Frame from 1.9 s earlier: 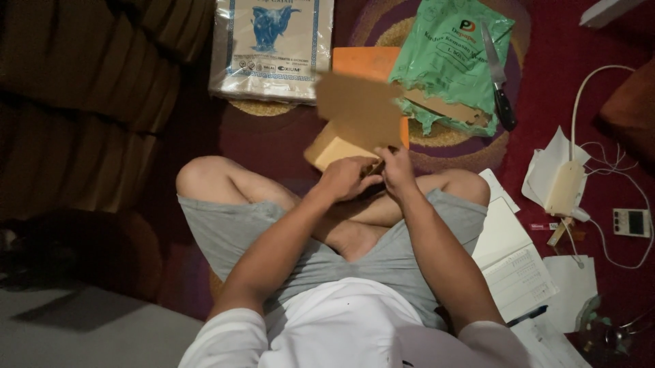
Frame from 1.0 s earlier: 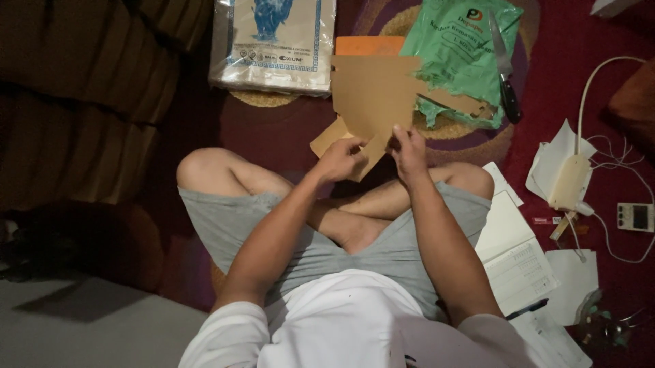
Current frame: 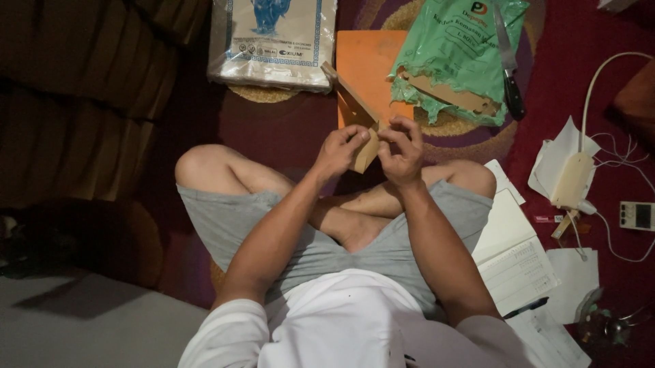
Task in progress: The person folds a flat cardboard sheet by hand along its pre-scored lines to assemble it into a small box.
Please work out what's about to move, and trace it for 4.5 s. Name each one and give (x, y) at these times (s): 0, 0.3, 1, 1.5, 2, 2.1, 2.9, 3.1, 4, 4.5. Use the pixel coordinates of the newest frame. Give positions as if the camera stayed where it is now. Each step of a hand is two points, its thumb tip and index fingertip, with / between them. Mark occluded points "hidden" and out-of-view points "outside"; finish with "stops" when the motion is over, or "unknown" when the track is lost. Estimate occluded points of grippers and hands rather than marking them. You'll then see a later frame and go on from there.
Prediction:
brown cardboard box: (366, 131) (367, 131) (368, 123) (366, 125) (366, 131) (366, 131) (359, 129) (357, 131) (394, 97) (389, 105)
left hand: (364, 134)/(370, 135) (365, 134)/(369, 135) (362, 130)/(363, 125) (370, 138)/(366, 129) (371, 144)/(369, 138) (372, 146)/(370, 140) (376, 151)/(365, 155) (375, 150)/(363, 153) (333, 110)/(329, 101) (325, 101)/(330, 96)
right hand: (384, 138)/(379, 134) (383, 138)/(379, 133) (379, 137)/(377, 128) (382, 137)/(381, 129) (378, 139)/(380, 133) (377, 140)/(380, 133) (370, 143)/(375, 131) (366, 150)/(374, 133) (419, 120)/(439, 114) (433, 121)/(413, 116)

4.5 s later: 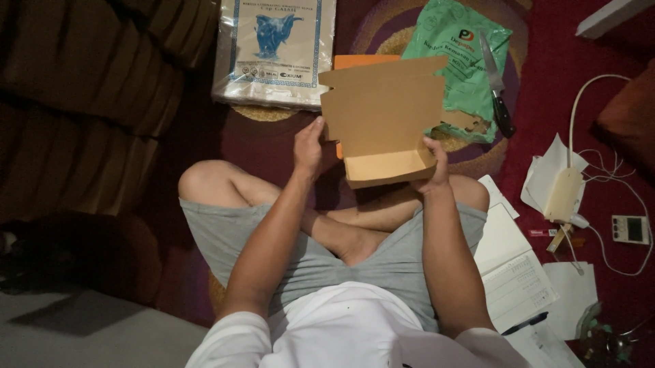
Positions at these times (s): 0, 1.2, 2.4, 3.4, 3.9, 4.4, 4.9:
brown cardboard box: (384, 123) (375, 152) (370, 169) (367, 168) stops
left hand: (323, 119)/(328, 115) (329, 122)/(331, 141) (336, 127)/(334, 145) (332, 123)/(329, 147) (333, 122)/(328, 147) (329, 117)/(331, 121) (332, 123)/(332, 104)
right hand: (425, 137)/(407, 133) (430, 133)/(410, 128) (417, 136)/(399, 151) (415, 131)/(393, 138) (404, 139)/(399, 147) (396, 138)/(409, 124) (402, 139)/(409, 122)

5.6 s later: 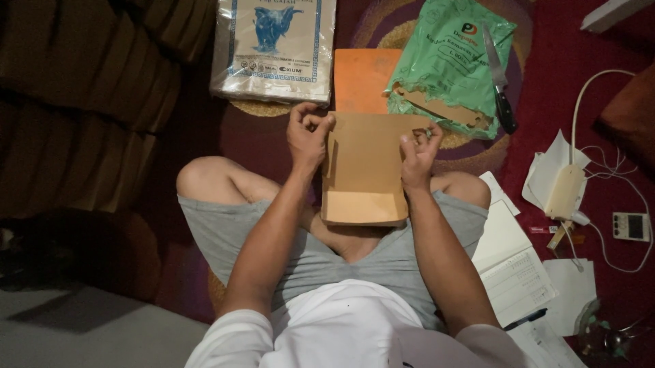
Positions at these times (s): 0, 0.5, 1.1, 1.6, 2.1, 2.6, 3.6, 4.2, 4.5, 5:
brown cardboard box: (365, 168) (366, 168) (364, 162) (363, 165) (364, 163) (366, 176) (365, 123) (378, 161) (377, 162) (374, 168)
left hand: (331, 117)/(314, 106) (332, 117)/(322, 111) (349, 129)/(335, 106) (324, 115)/(329, 113) (350, 132)/(332, 107) (338, 122)/(333, 129) (389, 177)/(393, 155) (366, 164)/(372, 139) (365, 174)/(373, 137) (366, 192)/(371, 151)
right hand: (404, 134)/(427, 120) (401, 140)/(409, 123) (399, 139)/(414, 129) (430, 133)/(422, 134) (435, 128)/(437, 124) (433, 129)/(434, 125) (389, 152)/(393, 126) (402, 138)/(422, 118) (396, 145)/(403, 131) (374, 179)/(378, 151)

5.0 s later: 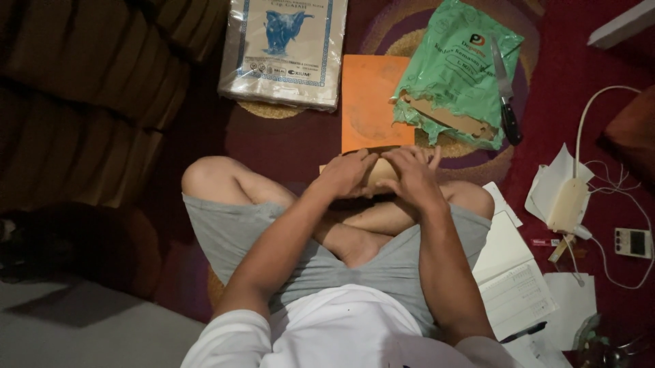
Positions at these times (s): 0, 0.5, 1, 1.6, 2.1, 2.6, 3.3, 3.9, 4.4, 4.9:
brown cardboard box: (379, 173) (378, 167) (375, 170) (369, 179) (367, 182) (359, 180) (356, 183) (364, 181) (366, 112) (339, 132)
left hand: (370, 196)/(376, 156) (367, 164)/(369, 163) (373, 165)/(362, 168) (364, 154)/(355, 164) (367, 162)/(348, 163) (361, 152)/(340, 154) (363, 166)/(351, 156) (355, 174)/(357, 158) (346, 128)/(340, 118) (367, 140)/(362, 121)
right hand: (378, 183)/(383, 155) (384, 175)/(390, 173) (380, 174)/(380, 170) (375, 161)/(381, 163) (380, 158)/(386, 163) (363, 185)/(368, 150) (354, 195)/(364, 148) (377, 160)/(405, 132) (408, 137)/(431, 122) (374, 153)/(381, 131)

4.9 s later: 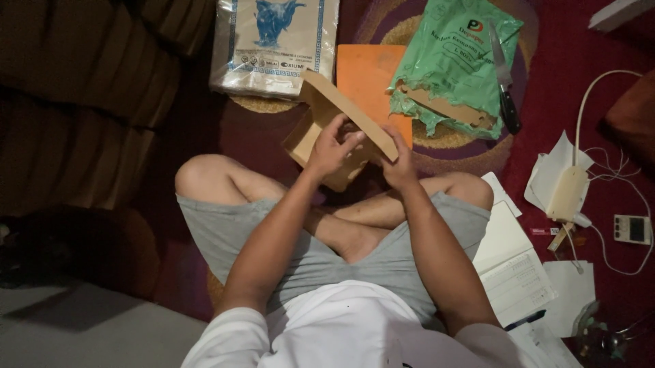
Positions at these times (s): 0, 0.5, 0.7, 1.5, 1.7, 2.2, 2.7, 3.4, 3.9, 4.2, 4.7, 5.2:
brown cardboard box: (336, 128) (337, 127) (336, 123) (331, 140) (330, 135) (333, 131) (335, 136) (331, 147) stops
left hand: (365, 135)/(359, 115) (379, 155)/(357, 137) (367, 144)/(350, 132) (373, 146)/(375, 144) (373, 144)/(374, 141) (372, 145)/(372, 143) (374, 149)/(375, 151) (376, 155)/(377, 149) (367, 155)/(369, 150) (378, 152)/(379, 152) (381, 157)/(381, 156) (370, 147)/(375, 144)
right hand: (373, 148)/(379, 125) (374, 152)/(379, 135) (380, 142)/(382, 135) (378, 147)/(383, 142) (383, 146)/(385, 141) (383, 146)/(383, 141) (377, 152)/(381, 144) (378, 152)/(388, 142) (369, 159)/(374, 147) (377, 149)/(381, 140) (371, 155)/(376, 138) (372, 154)/(379, 135)

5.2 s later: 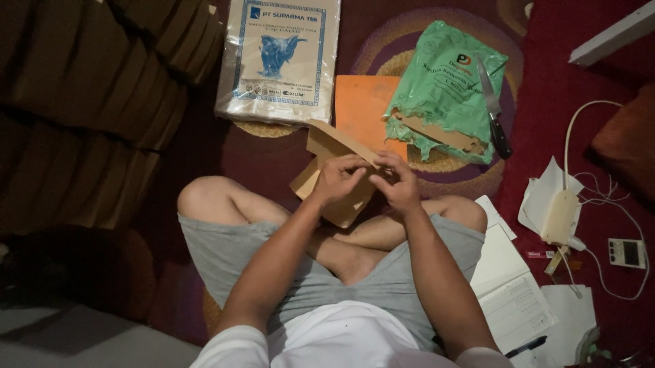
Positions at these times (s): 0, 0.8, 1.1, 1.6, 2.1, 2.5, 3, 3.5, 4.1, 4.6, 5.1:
brown cardboard box: (334, 169) (379, 140) (403, 153) (403, 153) (403, 155) (402, 157) (399, 159) (390, 155) (392, 159) (373, 148) (380, 120)
left hand: (366, 171)/(371, 167) (328, 153)/(338, 131) (362, 178)/(376, 153) (369, 164)/(368, 161) (367, 165)/(369, 159) (368, 167)/(370, 162) (373, 173)/(373, 167) (367, 168)/(364, 165) (372, 167)/(365, 167) (348, 149)/(345, 137) (338, 141)/(329, 131)
right hand: (368, 177)/(375, 159) (408, 157)/(416, 152) (367, 174)/(377, 162) (381, 164)/(388, 163) (374, 165)/(377, 164) (375, 167)/(381, 165) (372, 170)/(377, 160) (363, 180)/(366, 164) (361, 185)/(362, 177) (396, 160)/(403, 145) (399, 155)/(419, 138)

